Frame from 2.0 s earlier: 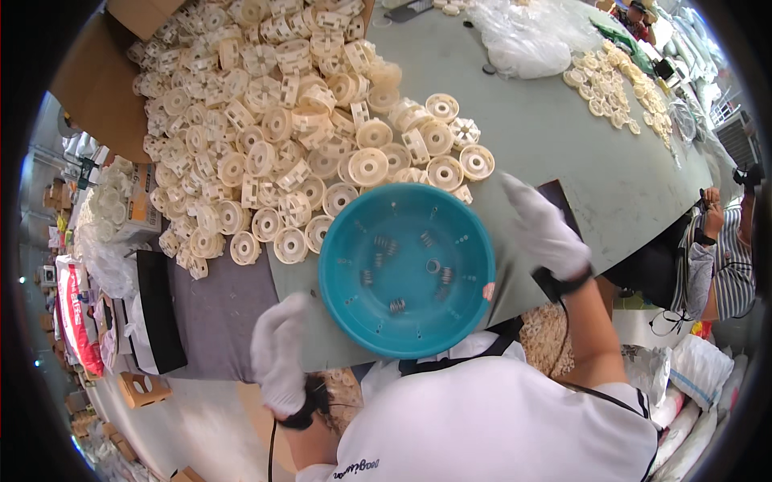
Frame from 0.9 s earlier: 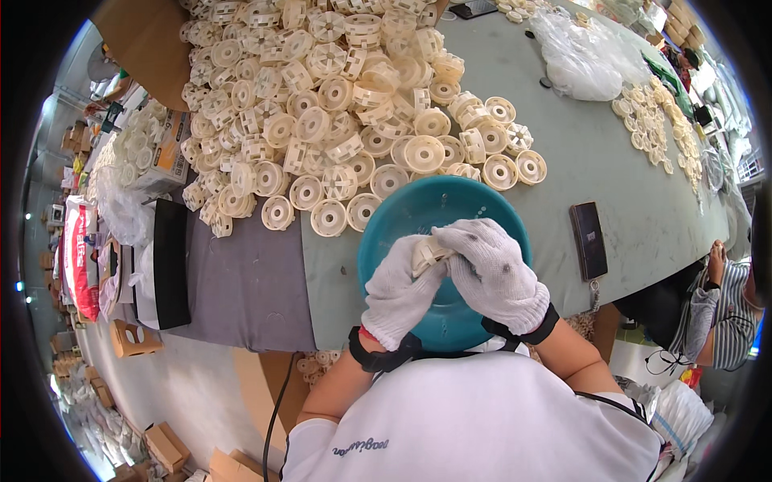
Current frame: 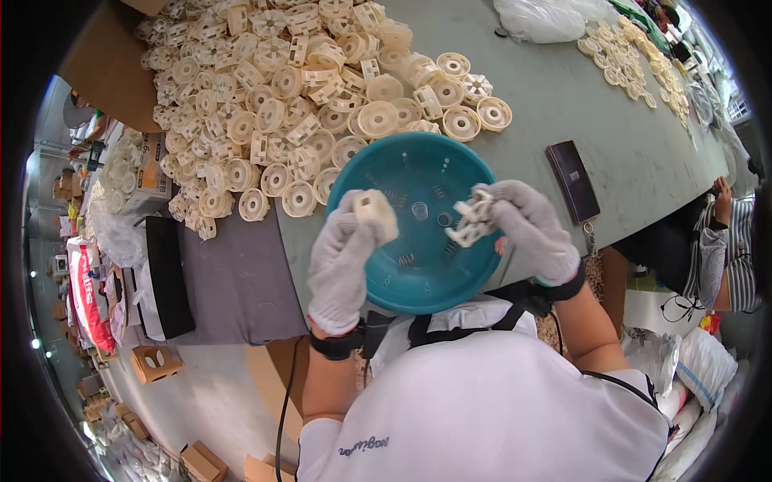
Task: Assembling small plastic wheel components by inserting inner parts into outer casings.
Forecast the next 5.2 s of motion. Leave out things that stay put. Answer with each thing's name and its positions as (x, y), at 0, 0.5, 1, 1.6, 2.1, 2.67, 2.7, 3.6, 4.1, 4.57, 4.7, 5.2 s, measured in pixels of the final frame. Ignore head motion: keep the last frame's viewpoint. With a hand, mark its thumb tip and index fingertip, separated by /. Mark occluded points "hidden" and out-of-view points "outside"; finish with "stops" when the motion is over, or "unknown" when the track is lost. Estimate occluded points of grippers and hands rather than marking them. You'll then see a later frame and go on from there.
cream plastic wheel casing: (376, 217) (318, 357) hidden hidden hidden hidden hidden hidden hidden hidden hidden hidden
cream plastic wheel casing: (461, 123) (461, 123) (486, 116) (374, 216) (398, 204) (303, 347) (304, 356) hidden hidden hidden hidden hidden
cream plastic wheel casing: (493, 113) (493, 113) (493, 113) (493, 113) (493, 113) (493, 113) (493, 113) (407, 214) (405, 221) (418, 223) (406, 214) (321, 350)
left hand: (374, 226)/(380, 218) (294, 350)/(291, 349) (399, 245)/(383, 201) (400, 228)/(384, 202) (382, 210)/(393, 202) (284, 331)/(288, 325) (280, 329)/(283, 322) (425, 230)/(401, 201) (419, 234)/(399, 213) (418, 247)/(422, 240) (402, 237)/(405, 220) (283, 360)/(278, 361)
right hand: (494, 211)/(479, 205) (586, 253)/(586, 242) (493, 137)/(483, 124) (400, 223)/(382, 201) (424, 212)/(417, 213) (584, 270)/(581, 256) (585, 268)/(584, 253) (433, 202)/(424, 183) (421, 238)/(406, 215) (453, 220)/(438, 217) (454, 215)/(441, 211) (609, 275)/(607, 275)

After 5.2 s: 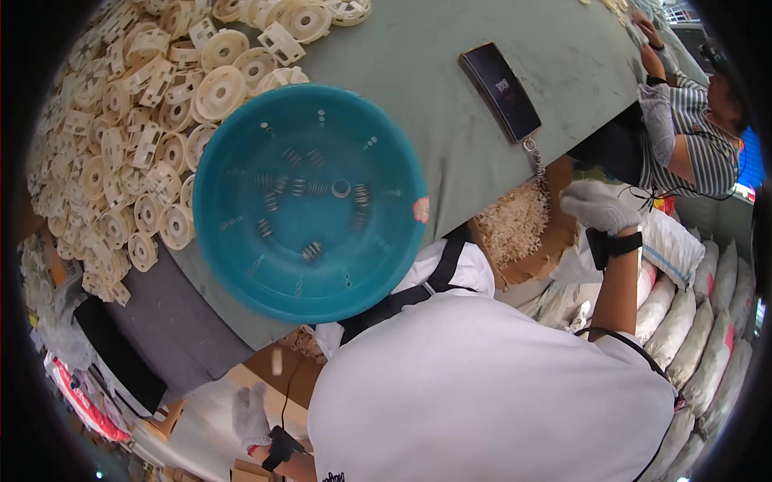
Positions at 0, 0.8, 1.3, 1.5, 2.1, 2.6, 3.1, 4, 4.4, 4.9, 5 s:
left hand: (250, 383)/(247, 382) (231, 320)/(208, 343) unknown
right hand: (564, 197)/(561, 195) (495, 227)/(494, 225) (461, 209)/(459, 196) (474, 226)/(471, 213) (508, 249)/(514, 231) (521, 245)/(535, 234) (534, 217)/(551, 218) (417, 214)/(414, 197) (426, 206)/(420, 198) (448, 262)/(454, 255) (443, 252)/(452, 246)

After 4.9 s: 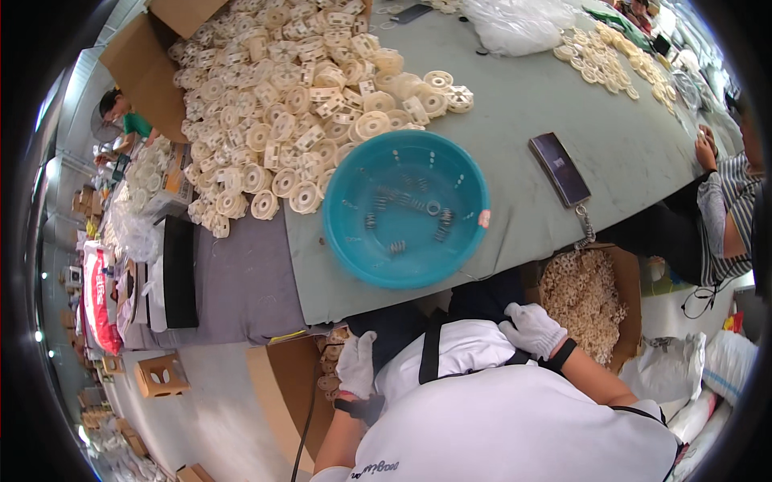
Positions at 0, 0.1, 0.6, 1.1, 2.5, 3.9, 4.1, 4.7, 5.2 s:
cream plastic wheel casing: hidden hidden hidden hidden (365, 168) (298, 290) (282, 374) hidden hidden
cream plastic wheel casing: (305, 198) (305, 198) (305, 198) (305, 198) (305, 198) (305, 198) (305, 198) (305, 198) (318, 208)
left hand: (367, 335)/(369, 341) (374, 332)/(377, 337) (415, 343)/(404, 345) (288, 286)/(314, 289) (327, 166)/(358, 151) (286, 279)/(286, 260) (263, 371)/(263, 361) (315, 218)/(298, 206) (298, 206)/(315, 197)
right hand: (505, 320)/(513, 318) (503, 312)/(513, 310) (512, 313)/(521, 307) (502, 168)/(496, 158) (376, 177)/(366, 143) (522, 123)/(463, 132) (510, 130)/(460, 149) (618, 243)/(609, 247) (460, 186)/(451, 162)

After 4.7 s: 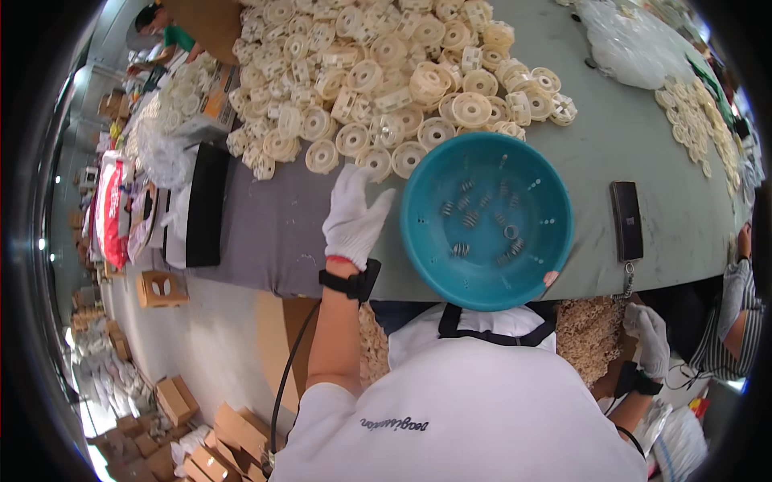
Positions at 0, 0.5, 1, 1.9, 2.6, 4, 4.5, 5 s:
cream plastic wheel casing: (374, 163) (397, 201) (460, 202) (379, 219) hidden hidden hidden hidden
cream plastic wheel casing: (409, 159) (409, 159) (409, 159) (409, 159) (409, 159) (375, 160) (312, 221) (296, 223)
left hand: (377, 193)/(361, 174) (372, 191)/(390, 181) (471, 214)/(458, 193) (376, 233)/(380, 223) (370, 202)/(345, 178) (395, 175)/(376, 152) (336, 227)/(321, 202) (315, 223)/(314, 206)
right hand: (642, 312)/(632, 308) (546, 225)/(545, 196) (486, 217)/(484, 188) (612, 252)/(604, 232) (535, 232)/(522, 197) (560, 221)/(546, 193) (549, 196)/(535, 173) (545, 191)/(528, 167)

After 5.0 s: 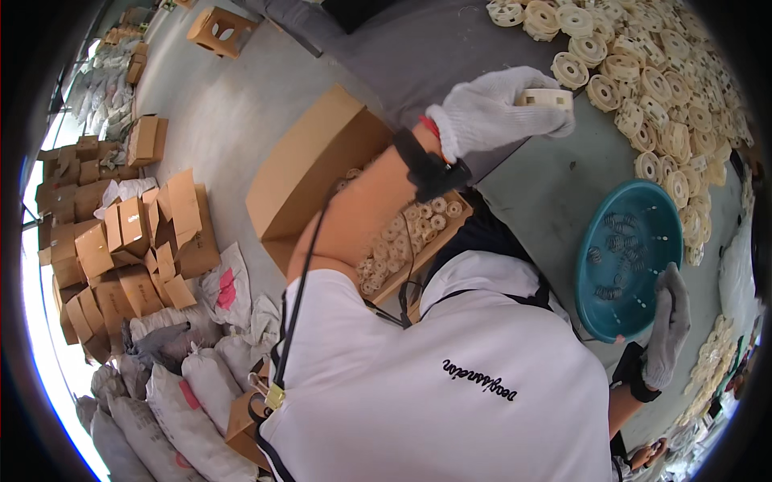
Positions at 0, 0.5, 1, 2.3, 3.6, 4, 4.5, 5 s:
cream plastic wheel casing: (546, 101) (634, 257) (639, 256) hidden hidden hidden hidden hidden
cream plastic wheel casing: (691, 250) (691, 250) (691, 250) (691, 250) (622, 253) (632, 229) (499, 213) hidden
left hand: (559, 122)/(551, 103) (642, 266)/(641, 246) (632, 274)/(639, 248) (586, 191)/(597, 163) (633, 278)/(640, 250) (642, 239)/(641, 242) (475, 165)/(466, 135) (661, 270)/(672, 249)
right hand: (666, 292)/(671, 266) (641, 290)/(658, 262) (632, 285)/(647, 262) (672, 307)/(678, 295) (637, 285)/(650, 266) (646, 287)/(651, 277) (590, 411)/(596, 405) (666, 239)/(667, 225)

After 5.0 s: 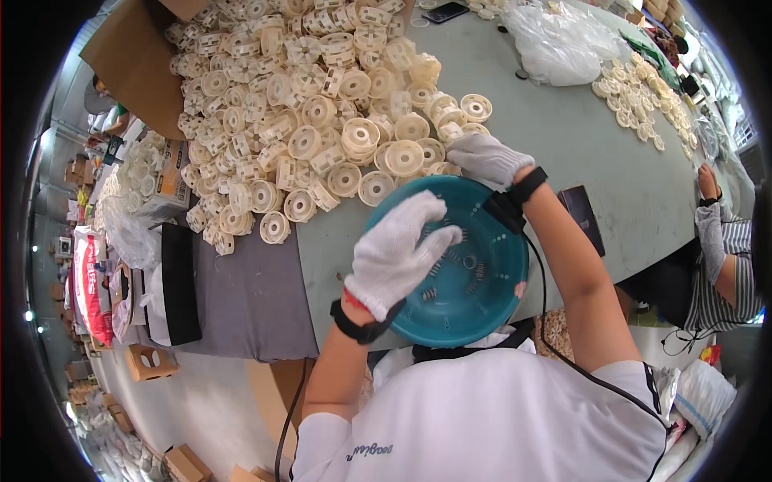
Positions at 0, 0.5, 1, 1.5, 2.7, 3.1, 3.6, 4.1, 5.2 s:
cream plastic wheel casing: (454, 136) (428, 234) (398, 233) (410, 259) (329, 398) hidden hidden hidden hidden
cream plastic wheel casing: hidden (479, 169) (479, 169) (479, 169) (479, 169) (469, 172) (456, 266) (405, 250) (421, 254)
left hand: (449, 236)/(436, 210) (444, 248)/(430, 212) (415, 242)/(399, 219) (419, 268)/(411, 245) (301, 371)/(284, 359) (432, 279)/(430, 252) (464, 283)/(444, 233) (423, 256)/(408, 234) (436, 268)/(440, 247)
right hand: (464, 170)/(453, 160) (460, 246)/(448, 231) (429, 289)/(409, 255) (424, 277)/(411, 259) (585, 330)/(586, 317) (469, 186)/(462, 152) (463, 274)/(453, 241) (438, 258)/(429, 228) (442, 255)/(440, 252)

